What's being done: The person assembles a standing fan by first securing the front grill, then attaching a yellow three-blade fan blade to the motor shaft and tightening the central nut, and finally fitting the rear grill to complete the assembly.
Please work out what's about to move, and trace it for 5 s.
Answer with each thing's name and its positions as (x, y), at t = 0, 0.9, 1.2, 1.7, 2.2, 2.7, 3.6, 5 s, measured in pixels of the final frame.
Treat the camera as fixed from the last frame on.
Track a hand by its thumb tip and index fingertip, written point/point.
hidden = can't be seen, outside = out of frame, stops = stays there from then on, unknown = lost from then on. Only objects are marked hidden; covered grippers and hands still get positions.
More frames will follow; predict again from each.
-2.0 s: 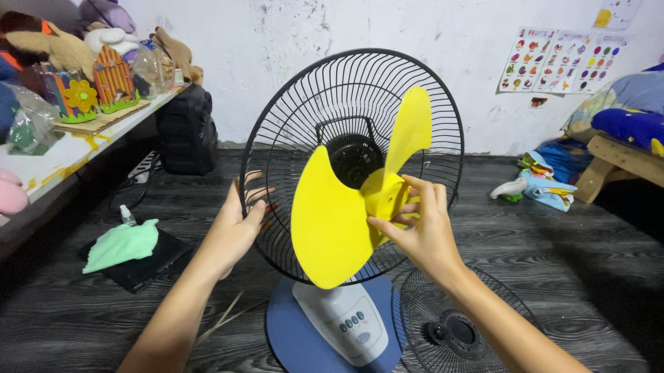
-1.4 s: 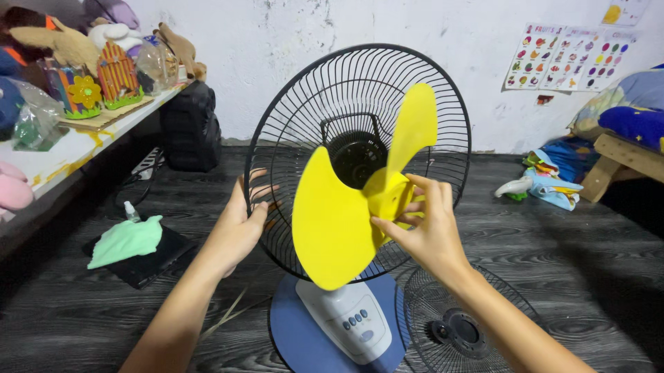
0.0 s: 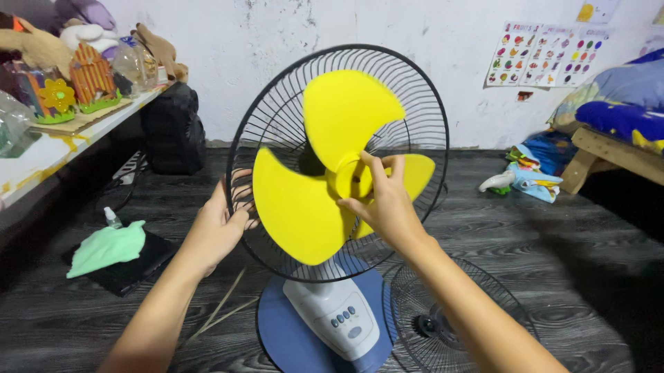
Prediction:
black blade nut cap: (424, 325) (424, 325) (424, 325) (424, 325) (429, 318) (434, 312) (380, 185) (356, 180)
left hand: (246, 210)/(249, 174) (247, 208)/(231, 166) (265, 201)/(246, 156) (422, 306)/(434, 295) (441, 320)/(445, 312) (435, 317)/(444, 306) (331, 225)/(335, 200) (283, 227)/(250, 183)
right hand: (341, 202)/(362, 152) (341, 195)/(373, 153) (357, 200)/(381, 153) (457, 266)/(460, 259) (446, 334)/(435, 312) (442, 329)/(440, 310) (358, 198)/(381, 170) (348, 191)/(364, 165)

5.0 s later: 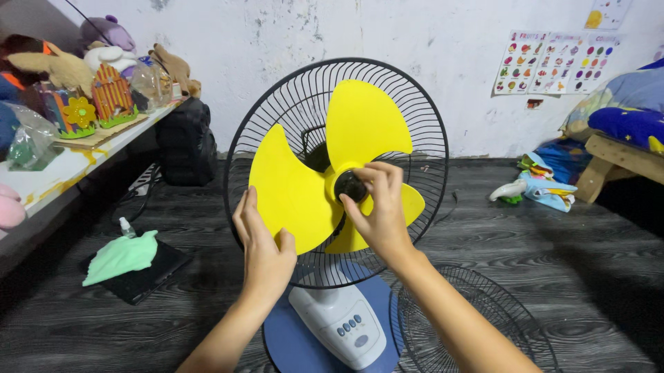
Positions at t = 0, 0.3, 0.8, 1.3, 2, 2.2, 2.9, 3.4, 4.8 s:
left hand: (283, 231)/(251, 189) (284, 230)/(250, 188) (283, 231)/(251, 188) (284, 230)/(252, 187) (285, 229)/(251, 187) (284, 229)/(251, 187) (283, 219)/(253, 177) (292, 213)/(292, 189) (307, 215)/(276, 169)
right hand: (344, 197)/(359, 171) (344, 203)/(353, 179) (352, 207)/(344, 183) (344, 201)/(355, 180) (355, 207)/(345, 188) (344, 207)/(360, 177) (353, 218)/(341, 198) (342, 200)/(369, 186) (341, 198)/(358, 180)

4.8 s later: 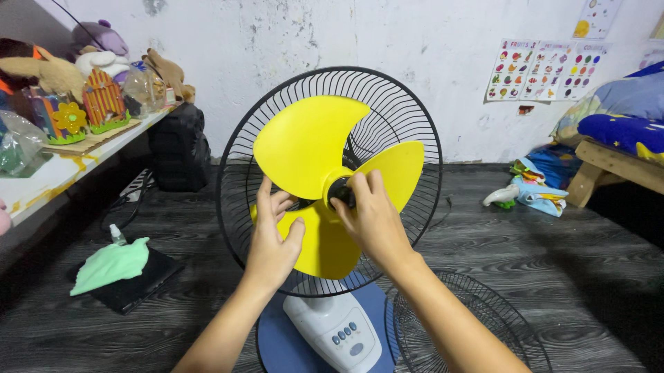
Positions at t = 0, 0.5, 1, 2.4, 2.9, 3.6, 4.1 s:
left hand: (300, 221)/(268, 175) (304, 215)/(275, 170) (311, 207)/(283, 158) (319, 176)/(316, 175) stops
right hand: (334, 204)/(351, 186) (333, 199)/(360, 186) (339, 209)/(346, 194) (354, 211)/(340, 202) (336, 192)/(355, 189) (349, 211)/(335, 201) (334, 191)/(354, 188)

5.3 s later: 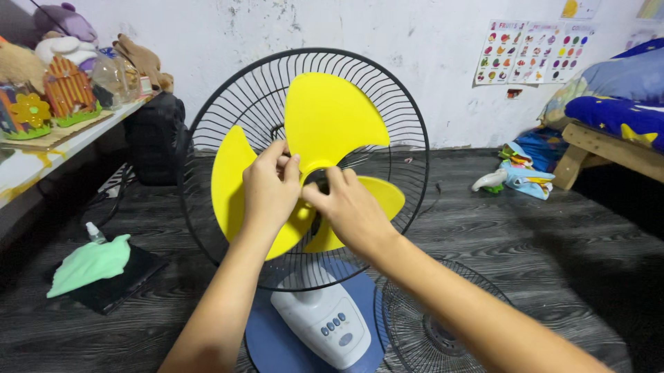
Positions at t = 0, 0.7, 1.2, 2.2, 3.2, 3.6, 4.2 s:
black blade nut cap: (319, 182) (318, 182) (319, 185) (320, 183) (333, 183) stops
black wire front grill: (445, 328) (445, 328) (445, 328) (445, 328) (445, 328) (445, 328) (466, 319)
left hand: (295, 159)/(294, 157) (299, 159)/(296, 157) (299, 159)/(294, 161) (298, 161)/(294, 160) (319, 210)/(294, 179) (413, 351)/(436, 316) (435, 357)/(446, 330)
right hand: (324, 204)/(307, 192) (326, 211)/(310, 193) (327, 206)/(313, 190) (310, 187)/(329, 183) (346, 239)/(352, 194) outside/(453, 364) (479, 372)/(459, 354)

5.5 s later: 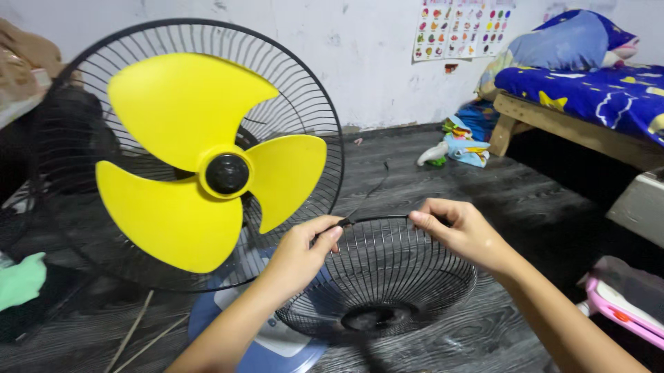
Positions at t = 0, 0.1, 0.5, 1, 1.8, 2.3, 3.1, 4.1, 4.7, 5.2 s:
black wire front grill: (378, 306) (367, 303) (353, 315) (257, 237) (242, 214) (239, 217) (227, 222) (230, 217) (234, 212) (235, 214)
left hand: (339, 232)/(345, 226) (330, 227)/(337, 220) (234, 234)/(251, 210) (7, 193)/(42, 186) (24, 196)/(47, 183) (30, 204)/(53, 192) (29, 212)/(41, 203) (49, 241)/(55, 223) (55, 238)/(61, 224) (59, 238)/(58, 222)
right hand: (414, 215)/(427, 235) (410, 211)/(418, 230) (422, 170)/(417, 190) (342, 98)/(333, 104) (291, 102)/(297, 90) (288, 107)/(294, 91) (274, 117)/(287, 89) (348, 169)/(341, 161) (350, 164)/(346, 150) (343, 161)/(335, 142)

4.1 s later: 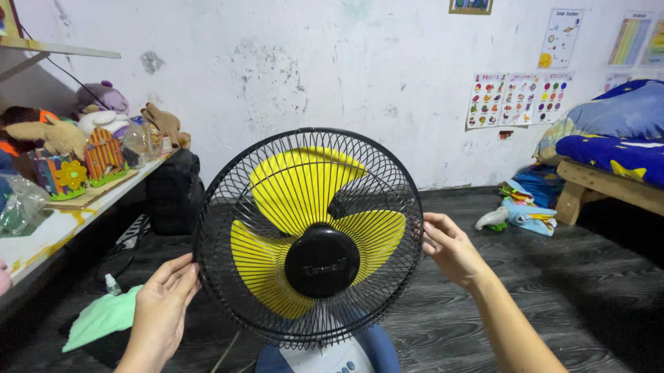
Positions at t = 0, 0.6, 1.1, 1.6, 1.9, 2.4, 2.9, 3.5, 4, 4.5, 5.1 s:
left hand: (192, 271)/(195, 257) (195, 270)/(198, 258) (197, 269)/(196, 256) (196, 270)/(199, 257) (217, 309)/(217, 299) (324, 357)/(320, 346) (328, 348)/(329, 342) (329, 344)/(325, 338) (330, 341)/(327, 336) (325, 348)/(330, 343) (305, 348)/(308, 343)
right hand: (430, 225)/(422, 218) (431, 221)/(425, 208) (425, 218)/(416, 200) (428, 211)/(417, 195) (432, 256)/(424, 265) (349, 339)/(351, 323) (347, 333)/(349, 324) (350, 334)/(349, 321) (350, 332)/(350, 321) (354, 334)/(352, 329) (451, 285)/(430, 279)

